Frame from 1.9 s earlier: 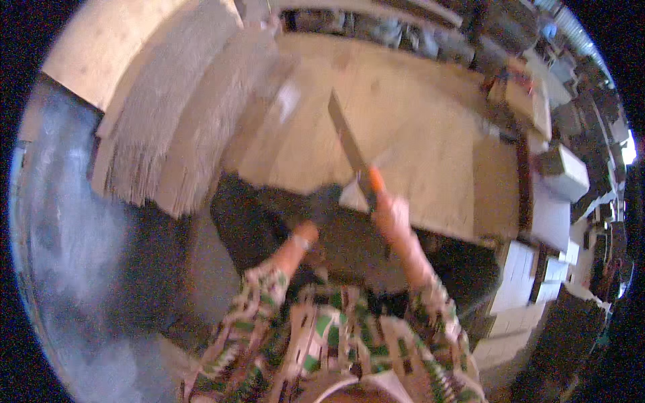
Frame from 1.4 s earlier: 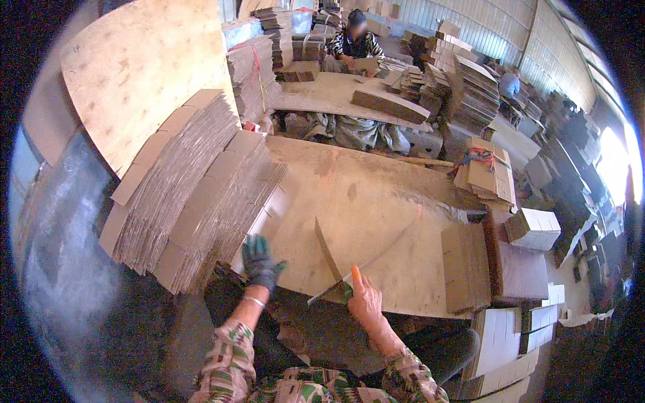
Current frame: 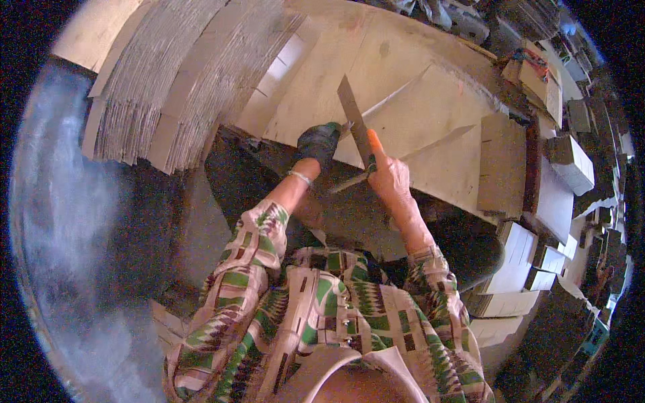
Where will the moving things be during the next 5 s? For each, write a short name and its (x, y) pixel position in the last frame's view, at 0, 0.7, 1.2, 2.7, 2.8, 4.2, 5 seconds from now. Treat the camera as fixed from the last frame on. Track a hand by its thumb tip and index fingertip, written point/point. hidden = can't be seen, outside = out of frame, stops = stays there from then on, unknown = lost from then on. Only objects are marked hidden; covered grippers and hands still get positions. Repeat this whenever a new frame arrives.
short slotted cardboard strip: (357, 126) (364, 163) (336, 167) (320, 162) (320, 164) (328, 172) (338, 168)
long slotted cardboard strip: (405, 158) (397, 166) (380, 159) (370, 164) (369, 166) (386, 161) (368, 162)
long slotted cardboard strip: (361, 116) (373, 112) (377, 116) (345, 125) (344, 126) (375, 117) (358, 120)
short slotted cardboard strip: hidden hidden (499, 158) (420, 116) (417, 115) (415, 130) (416, 122)
short slotted cardboard strip: hidden hidden hidden hidden hidden (500, 160) (439, 131)
left hand: (337, 133)/(336, 132) (365, 124)/(358, 119) (369, 125)/(357, 102) (381, 107)/(376, 112) (381, 108)/(376, 112) (378, 133)/(368, 109) (365, 166)/(361, 165)
right hand: (378, 170)/(372, 131) (410, 172)/(404, 158) (478, 174)/(495, 155) (426, 169)/(439, 139) (425, 169)/(439, 138) (483, 186)/(499, 171) (451, 181)/(467, 146)

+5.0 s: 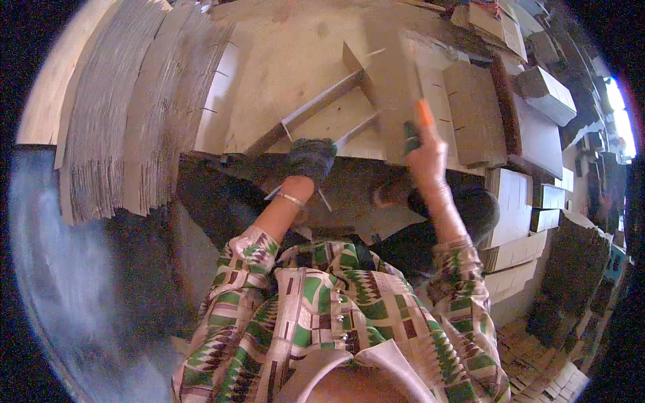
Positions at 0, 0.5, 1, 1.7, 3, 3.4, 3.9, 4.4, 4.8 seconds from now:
long slotted cardboard strip: (331, 147) (349, 135) (339, 109) hidden hidden hidden hidden hidden hidden
short slotted cardboard strip: (393, 96) (339, 114) hidden hidden hidden hidden hidden hidden hidden
short slotted cardboard strip: (435, 101) (432, 104) (432, 104) (372, 118) (268, 87) (292, 107) (285, 101) (265, 100) (293, 121)
long slotted cardboard strip: hidden hidden hidden hidden (278, 129) (315, 133) (331, 104) (331, 112) (358, 133)
long slotted cardboard strip: hidden hidden hidden hidden hidden hidden hidden (267, 118) (300, 119)
left hand: (329, 152)/(326, 151) (336, 149)/(334, 146) (331, 133)/(320, 130) (168, 112)/(144, 102) (271, 134)/(273, 128) (305, 142)/(305, 138) (211, 132)/(192, 119) (258, 126)/(259, 121) (285, 135)/(285, 129)
right hand: (420, 144)/(426, 104) (366, 158)/(355, 124) (347, 136)/(342, 117) (402, 165)/(399, 145) (336, 150)/(317, 107) (342, 159)/(324, 122) (327, 124)/(312, 93) (322, 138)/(301, 101) (331, 154)/(312, 122)

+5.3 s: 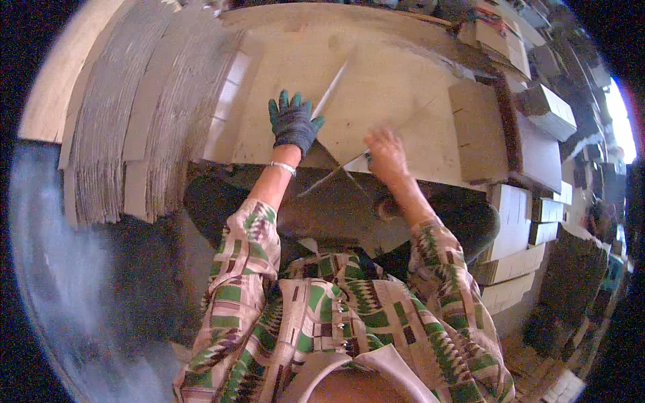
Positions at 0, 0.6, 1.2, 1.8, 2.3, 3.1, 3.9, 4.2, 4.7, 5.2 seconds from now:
short slotted cardboard strip: (331, 158) (302, 164) (289, 163) (293, 155) (289, 155) (289, 163) (301, 167) (300, 161) (312, 170) (306, 165)
long slotted cardboard strip: (363, 155) (351, 155) (344, 146) (349, 153) (355, 159) (339, 156) (358, 151) (344, 154) (352, 151) (352, 156)
long slotted cardboard strip: (314, 113) (339, 116) (323, 117) (325, 117) (320, 116) (314, 121) (332, 113) (321, 112) (321, 119) (333, 115)
short slotted cardboard strip: hidden (476, 127) (476, 107) (387, 107) (381, 116) (368, 99) (380, 115) (378, 111) (385, 112) (384, 115)
short slotted cardboard strip: hidden hidden hidden hidden hidden hidden (479, 131) (464, 96) (343, 125) (347, 137)
left hand: (314, 117)/(302, 106) (335, 133)/(320, 109) (361, 141)/(356, 140) (373, 141)/(363, 141) (339, 106)/(336, 107) (338, 106)/(331, 108) (334, 149)/(320, 126) (328, 170)/(323, 164) (334, 161)/(334, 163) (308, 134)/(279, 124)
right hand: (374, 157)/(363, 141) (464, 147)/(472, 134) (478, 147)/(486, 127) (404, 154)/(405, 117) (396, 171)/(398, 131) (384, 149)/(386, 115) (478, 158)/(485, 148) (463, 140)/(472, 116) (367, 167)/(360, 130) (436, 143)/(448, 132)

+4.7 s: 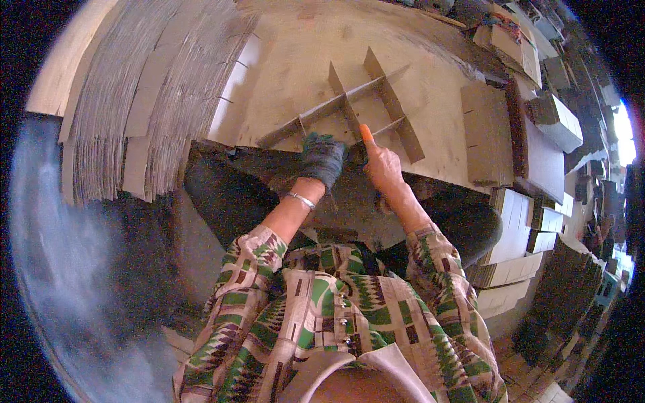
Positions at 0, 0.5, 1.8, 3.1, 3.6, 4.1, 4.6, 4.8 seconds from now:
long slotted cardboard strip: (328, 108) (340, 105) hidden hidden hidden hidden hidden hidden
short slotted cardboard strip: (350, 116) (354, 129) hidden hidden hidden hidden hidden hidden
short slotted cardboard strip: hidden hidden (485, 130) (343, 97) (350, 108) (342, 110) (337, 99) (330, 96)
long slotted cardboard strip: hidden hidden hidden (346, 131) (351, 138) (355, 136) (380, 127) (368, 133)
left hand: (338, 152)/(338, 154) (313, 122)/(284, 110) (225, 123)/(206, 107) (333, 145)/(332, 137) (335, 152)/(335, 144) (341, 149)/(336, 139) (221, 119)/(209, 107) (234, 113)/(231, 110)
right hand: (372, 160)/(367, 122) (444, 143)/(457, 132) (480, 162)/(494, 143) (376, 162)/(371, 119) (378, 172)/(369, 131) (376, 176)/(365, 137) (359, 133)/(355, 103) (353, 131)/(350, 95)

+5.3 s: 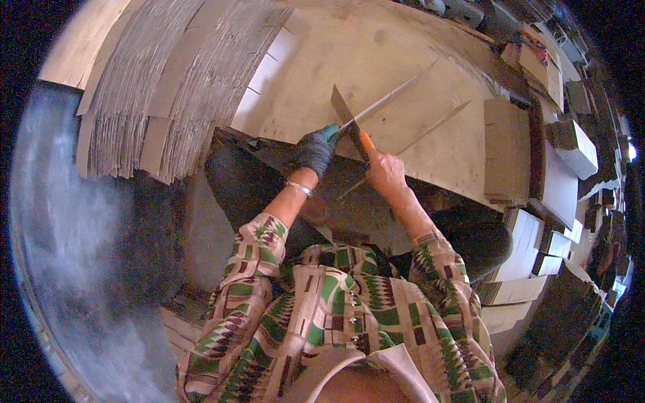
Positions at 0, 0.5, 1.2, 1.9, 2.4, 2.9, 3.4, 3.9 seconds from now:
short slotted cardboard strip: (353, 129) (355, 150) (322, 155) (315, 147) (313, 145) (313, 153) (316, 151) (318, 148)
long slotted cardboard strip: (403, 151) (402, 146) (380, 142) (378, 148) (377, 154) stops
short slotted cardboard strip: hidden hidden (501, 142) (414, 106) (411, 111) (403, 106) (400, 111) (410, 120)
left hand: (338, 135)/(334, 130) (360, 115)/(353, 106) (396, 141)/(389, 115) (402, 142)/(392, 142) (375, 101)/(371, 102) (371, 98)/(367, 101) (376, 99)/(365, 96) (355, 162)/(348, 147)
right hand: (376, 166)/(363, 133) (402, 162)/(394, 146) (510, 174)/(518, 172) (423, 163)/(432, 124) (421, 172)/(430, 133) (416, 164)/(422, 124) (418, 163)/(423, 125) (517, 176)/(521, 169)

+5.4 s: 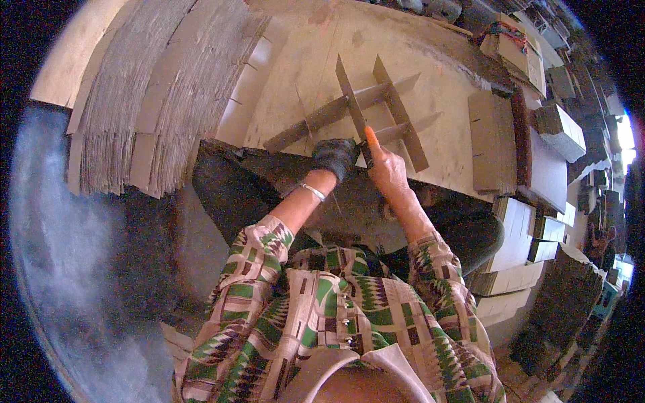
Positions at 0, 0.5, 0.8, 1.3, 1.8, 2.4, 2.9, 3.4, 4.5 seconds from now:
long slotted cardboard strip: (338, 109) (336, 113) (336, 113) (329, 109) (158, 102) hidden hidden hidden hidden
short slotted cardboard strip: (355, 109) (353, 117) (355, 125) hidden hidden hidden hidden hidden hidden
short slotted cardboard strip: hidden hidden hidden hidden (492, 141) (492, 141) (491, 134) (470, 106) (339, 121)
long slotted cardboard strip: hidden hidden hidden hidden hidden hidden (258, 89) (323, 126) (376, 131)
left hand: (356, 150)/(352, 148) (321, 114)/(318, 116) (324, 105)/(303, 95) (316, 116)/(316, 117) (174, 94)/(163, 84) (224, 127)/(213, 117) (238, 122)/(234, 115) (311, 134)/(309, 129) (273, 121)/(251, 98)
right hand: (378, 168)/(371, 128) (377, 178)/(370, 140) (391, 172)/(393, 134) (348, 130)/(341, 127) (360, 170)/(355, 159) (496, 179)/(501, 167) (494, 168)/(501, 163) (463, 158)/(474, 137) (384, 163)/(384, 126)

